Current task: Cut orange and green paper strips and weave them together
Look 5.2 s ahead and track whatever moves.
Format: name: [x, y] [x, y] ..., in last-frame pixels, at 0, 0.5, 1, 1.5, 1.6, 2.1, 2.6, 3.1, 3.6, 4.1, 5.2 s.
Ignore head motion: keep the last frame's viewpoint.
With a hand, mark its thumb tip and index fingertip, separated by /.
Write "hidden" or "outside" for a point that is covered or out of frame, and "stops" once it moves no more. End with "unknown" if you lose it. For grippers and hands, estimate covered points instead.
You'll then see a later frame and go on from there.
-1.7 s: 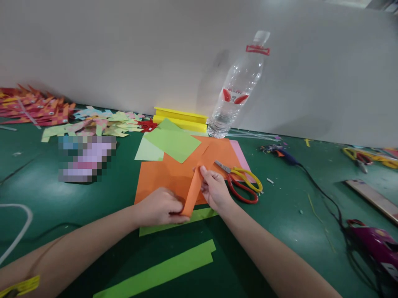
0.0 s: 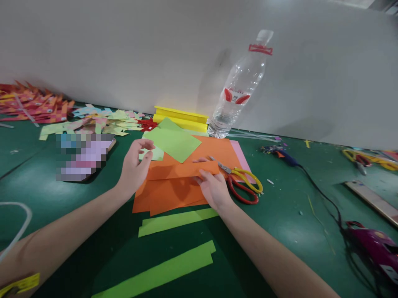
orange paper strip: [183, 170] [186, 174] [178, 173] [182, 177] [180, 177] [179, 178] [178, 175] [168, 173] [161, 178] stops
scissors with red and yellow handles: [237, 179] [237, 179] [237, 179] [237, 179] [237, 179] [234, 175] [235, 175] [239, 173] [232, 180] [225, 193] [219, 196]
left hand: [151, 152]/[154, 147] [179, 185]/[185, 171] [168, 174]/[175, 163] [176, 180]/[176, 164] [176, 180]/[176, 164] [176, 180]/[177, 166] [182, 199]/[192, 184] [179, 187]/[181, 186] [175, 182]/[181, 176] [180, 196]/[187, 185] [182, 199]/[194, 183]
right hand: [202, 170]/[203, 161] [199, 172]/[207, 154] [173, 200]/[171, 183] [190, 194]/[183, 184] [200, 192]/[192, 184] [234, 177]/[229, 170] [235, 182]/[237, 176] [238, 178]/[242, 170] [231, 189]/[233, 172] [231, 201]/[224, 185] [220, 206]/[214, 188]

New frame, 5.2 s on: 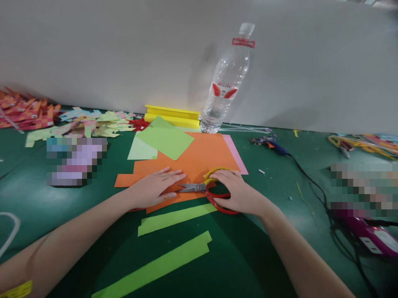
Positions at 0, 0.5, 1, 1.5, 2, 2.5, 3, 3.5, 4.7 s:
orange paper strip: [154, 176] [162, 186] [169, 190] [168, 190] [168, 189] [168, 188] [173, 186] [170, 190] [165, 193]
scissors with red and yellow handles: [211, 188] [217, 186] [216, 186] [214, 186] [210, 187] [210, 187] [211, 186] [208, 188] [199, 192]
left hand: [177, 194]/[188, 178] [184, 185]/[190, 172] [164, 179]/[181, 179] [164, 179]/[182, 178] [166, 179]/[182, 178] [165, 178]/[184, 176] [172, 186]/[180, 179] [171, 182]/[184, 182] [171, 182]/[183, 182]
right hand: [214, 198]/[208, 181] [221, 194]/[214, 180] [222, 196]/[214, 180] [219, 195]/[211, 179] [214, 196]/[207, 180] [214, 198]/[207, 180] [216, 196]/[209, 183] [214, 198]/[207, 182] [205, 201]/[199, 185]

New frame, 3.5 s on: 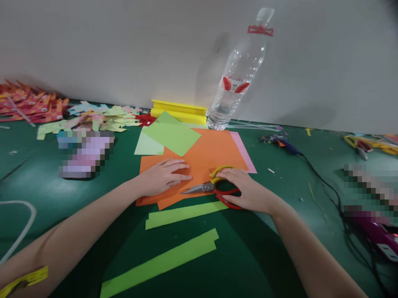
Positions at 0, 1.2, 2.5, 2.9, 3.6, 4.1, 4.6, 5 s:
orange paper strip: [177, 187] [171, 189] stops
scissors with red and yellow handles: [216, 186] [207, 190] [195, 195] [192, 196] [189, 199] [190, 200] [186, 200] [185, 200]
green paper strip: [187, 213] [187, 213] [166, 215] [165, 215] [161, 215] stops
right hand: [222, 197]/[214, 180] [213, 200]/[206, 183] [202, 207]/[197, 190] [200, 208]/[194, 192] [197, 211]/[191, 194] [200, 210]/[193, 195] [194, 211]/[188, 196] [195, 211]/[188, 195]

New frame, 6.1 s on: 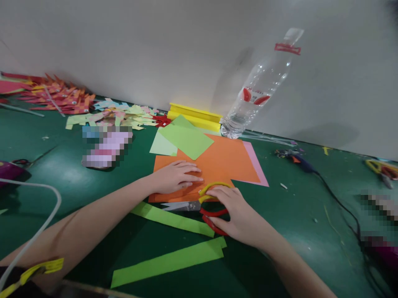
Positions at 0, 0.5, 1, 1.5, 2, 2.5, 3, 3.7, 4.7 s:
orange paper strip: [181, 192] [187, 181] [190, 181] [191, 180] [196, 182] [196, 183] [196, 182] [222, 155] [186, 162]
scissors with red and yellow handles: [203, 206] [241, 176] [245, 172] [249, 173] stops
left hand: [191, 184]/[203, 181] [188, 177]/[197, 171] [192, 189]/[198, 176] [192, 187]/[198, 177] [193, 189]/[202, 183] [193, 190]/[201, 183] [196, 190]/[204, 183] [188, 163]/[192, 162] [194, 176]/[197, 165]
right hand: [211, 217]/[204, 198] [243, 185]/[244, 172] [245, 178]/[254, 165] [223, 191]/[221, 177] [221, 191]/[219, 174] [221, 192]/[216, 178] [218, 192]/[215, 178] [215, 170]/[216, 171] [212, 174]/[211, 173]

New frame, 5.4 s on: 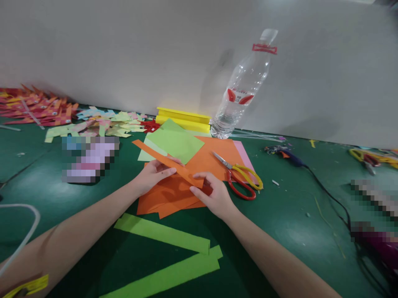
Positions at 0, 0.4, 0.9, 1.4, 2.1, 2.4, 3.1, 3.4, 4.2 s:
orange paper strip: [170, 163] [170, 163] [160, 168] [160, 168] [161, 169] [160, 169] [160, 168] [160, 168] [164, 164]
left hand: [176, 170]/[179, 164] [174, 167]/[178, 164] [180, 184]/[184, 170] [180, 184]/[182, 178] [180, 180]/[181, 179] [179, 181]/[182, 179] [179, 180]/[179, 180] [179, 180]/[179, 181] [176, 168]/[172, 170]

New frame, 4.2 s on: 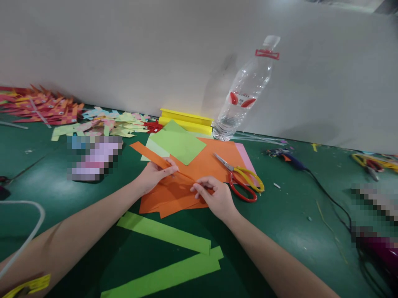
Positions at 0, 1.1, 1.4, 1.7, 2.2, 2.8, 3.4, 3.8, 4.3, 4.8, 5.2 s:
orange paper strip: [167, 165] [190, 165] [191, 164] [192, 164] [191, 163] [191, 163] [196, 165] [202, 168] stops
left hand: [178, 168]/[175, 171] [169, 158]/[166, 158] [169, 158]/[167, 154] [163, 152]/[167, 153] [168, 157]/[167, 147] [168, 158]/[166, 155] [170, 159]/[168, 159] [175, 170]/[176, 169] [171, 164]/[170, 161] [171, 161]/[172, 160] [174, 164]/[174, 163]
right hand: [196, 185]/[196, 186] [224, 166]/[226, 173] [224, 166]/[225, 171] [225, 166]/[225, 169] [223, 166]/[223, 169] [224, 166]/[224, 169] [229, 165]/[228, 168] [237, 163]/[236, 165] stops

